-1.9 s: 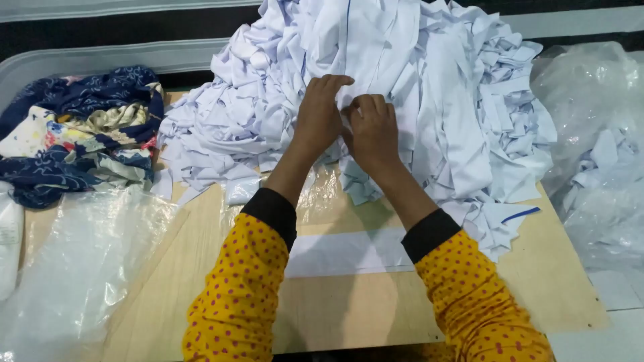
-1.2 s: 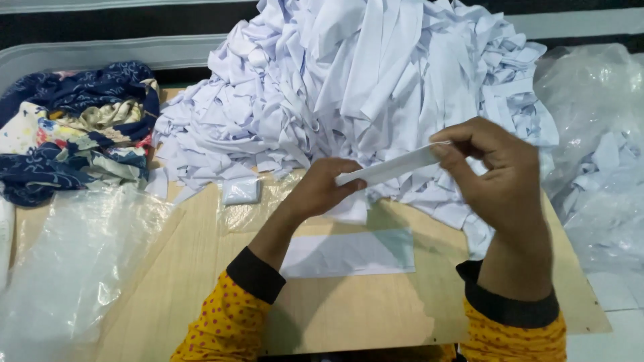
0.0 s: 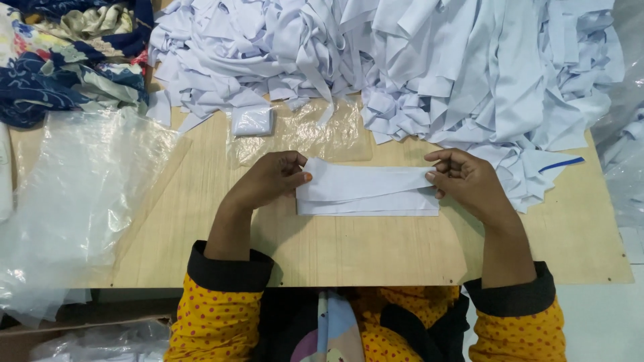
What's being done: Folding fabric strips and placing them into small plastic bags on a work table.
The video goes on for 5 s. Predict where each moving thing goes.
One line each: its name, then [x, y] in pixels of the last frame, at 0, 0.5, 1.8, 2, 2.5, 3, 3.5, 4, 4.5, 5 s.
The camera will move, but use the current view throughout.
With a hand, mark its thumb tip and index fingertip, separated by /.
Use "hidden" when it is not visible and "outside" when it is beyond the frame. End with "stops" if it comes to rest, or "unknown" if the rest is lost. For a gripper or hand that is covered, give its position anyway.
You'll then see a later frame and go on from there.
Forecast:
white fabric strip: [364, 182] [368, 190] [364, 189] [376, 189] hidden hidden hidden hidden hidden hidden
stack of white fabric strips: [367, 204] [367, 204] [365, 194] [375, 194] [361, 193] [346, 192] [344, 193] [336, 194] [330, 197] [332, 185]
left hand: [310, 177]/[308, 174] [311, 184]/[309, 183] [300, 185]/[300, 178] [314, 187]/[314, 181] [319, 172]/[320, 171] [320, 184]/[315, 182] [311, 187]/[313, 169] [310, 187]/[314, 173] [316, 194]/[317, 173] [330, 170]/[326, 147]
right hand: [433, 178]/[428, 160] [431, 188]/[426, 172] [422, 188]/[429, 183] [438, 183]/[439, 177] [402, 179]/[399, 149] [365, 158]/[359, 152] [366, 185]/[381, 182] [349, 184]/[352, 156] [342, 175]/[334, 162] [334, 175]/[334, 164]

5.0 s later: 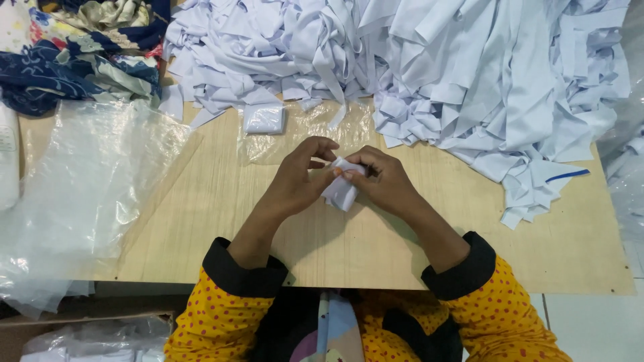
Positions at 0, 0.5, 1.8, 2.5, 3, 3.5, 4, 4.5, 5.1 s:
stack of white fabric strips: [342, 186] [342, 162] [336, 159] [335, 162] [338, 169] [401, 123] [385, 165] [373, 153] [340, 165]
small clear plastic bag: [308, 131] [308, 131] [308, 131] [308, 131] [308, 131] [306, 135] [298, 145] [303, 148] [305, 149]
left hand: [340, 171]/[337, 148] [344, 171]/[339, 156] [330, 157]/[331, 152] [337, 161]/[335, 154] [336, 160]/[339, 159] [335, 167]/[338, 153] [345, 171]/[339, 172] [352, 164]/[348, 167] [335, 173]/[341, 165]
right hand: [343, 176]/[344, 165] [357, 156]/[359, 153] [365, 147]/[363, 140] [348, 161]/[352, 153] [350, 168]/[350, 142] [420, 121]/[420, 115] [393, 158]/[393, 149] [382, 151]/[382, 140] [349, 164]/[349, 156]

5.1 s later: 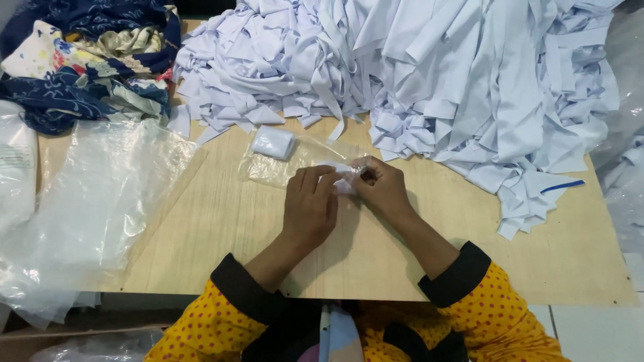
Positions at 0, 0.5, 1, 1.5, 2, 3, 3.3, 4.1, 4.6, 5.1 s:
stack of white fabric strips: [340, 178] [331, 179] [327, 176] [357, 154] [350, 153] [354, 164] [359, 159] [347, 164] [343, 167] [364, 158]
small clear plastic bag: [306, 163] [305, 166] [306, 163] [336, 146] [334, 147] [340, 149] [333, 150] [329, 154] [325, 157] [344, 149]
folded white fabric bundle: [274, 143] [271, 146] [270, 145] [302, 133] [300, 135] [310, 138] [304, 138] [302, 140] [299, 143] [312, 139]
left hand: [335, 185]/[340, 178] [346, 215]/[335, 179] [346, 212]/[339, 175] [383, 191]/[374, 155] [383, 190]/[370, 153] [312, 154]/[315, 137] [362, 186]/[359, 157] [370, 197]/[361, 157] [370, 197]/[361, 155] [359, 181]/[344, 148]
right hand: [349, 177]/[349, 169] [340, 181]/[345, 172] [344, 188]/[350, 179] [380, 159]/[378, 151] [382, 152]/[377, 146] [366, 158]/[362, 154] [359, 152]/[371, 147] [364, 161]/[366, 162] [354, 170]/[355, 167] [381, 151]/[380, 152]

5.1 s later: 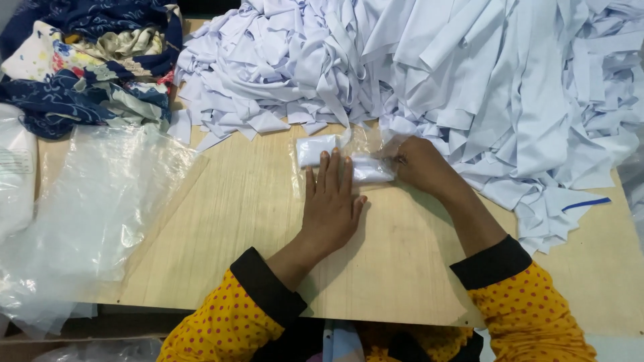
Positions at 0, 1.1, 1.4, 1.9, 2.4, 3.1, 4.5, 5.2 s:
stack of white fabric strips: [370, 170] [359, 178] [353, 178] [344, 178] [341, 178] [333, 180] [335, 168] [353, 172]
small clear plastic bag: [350, 161] [339, 163] [330, 166] [325, 169] [325, 170] [327, 169] [351, 153] [364, 155]
folded white fabric bundle: [316, 151] [317, 151] [314, 153] [309, 156] [309, 156] [306, 155] [319, 145] [331, 148]
left hand: [364, 196]/[349, 160] [369, 200]/[349, 160] [366, 202]/[355, 159] [370, 204]/[360, 163] [372, 206]/[360, 165] [373, 204]/[354, 167] [292, 148]/[290, 129] [323, 171]/[312, 165]
right hand: [389, 164]/[387, 164] [366, 171]/[356, 169] [365, 171]/[360, 171] [351, 173]/[348, 173] [368, 176]/[363, 169] [373, 182]/[362, 184] [387, 162]/[379, 161] [420, 166]/[395, 153]

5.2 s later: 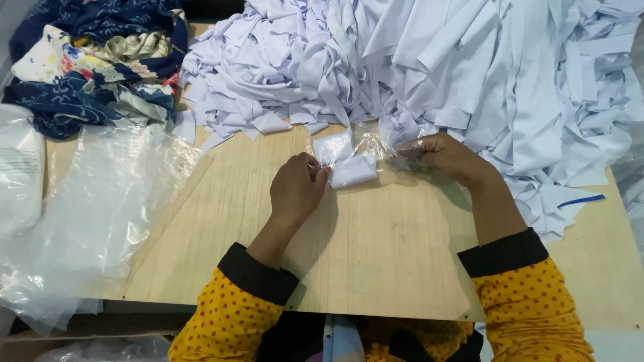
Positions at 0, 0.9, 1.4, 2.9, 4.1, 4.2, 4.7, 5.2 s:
left hand: [324, 170]/[313, 165] [329, 172]/[319, 164] [331, 172]/[322, 163] [329, 170]/[323, 158] [328, 169]/[321, 156] [329, 169]/[321, 156] [340, 173]/[341, 161] [379, 204]/[362, 166]
right hand: [419, 164]/[395, 152] [415, 164]/[390, 151] [365, 171]/[374, 159] [363, 167]/[371, 163] [362, 159]/[369, 153] [364, 158]/[369, 157] [364, 158]/[371, 159] [364, 160]/[375, 160]

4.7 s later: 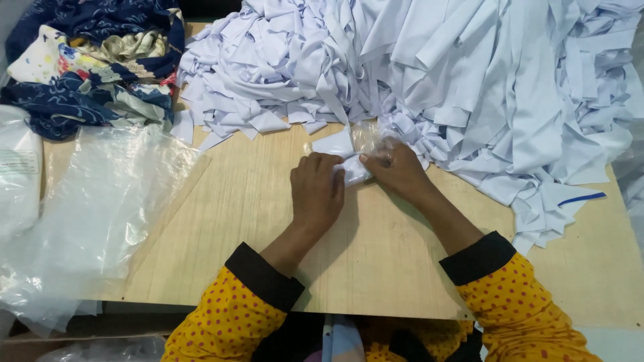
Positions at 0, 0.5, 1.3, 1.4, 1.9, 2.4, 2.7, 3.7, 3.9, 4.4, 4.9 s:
stack of white fabric strips: [353, 171] [352, 171] [351, 173] [353, 172] [308, 158] [319, 156] stops
folded white fabric bundle: [333, 145] [332, 149] [326, 146] [326, 144] [301, 135] [305, 134] [305, 134] [305, 134] [305, 134] [305, 134] hidden
left hand: [339, 173]/[341, 161] [379, 204]/[362, 165] [364, 189]/[348, 154] [365, 188]/[347, 153] [326, 174]/[319, 145] [342, 174]/[323, 141] [343, 173]/[324, 142] [341, 173]/[323, 141] [342, 173]/[323, 142] [334, 158]/[328, 137] outside
right hand: [363, 158]/[371, 158] [363, 159]/[374, 159] [358, 158]/[362, 164] [366, 154]/[364, 165] [434, 120]/[429, 102] [345, 179]/[342, 149] [346, 180]/[342, 151] [348, 178]/[342, 151] [347, 177]/[342, 152] [378, 142]/[370, 133] outside

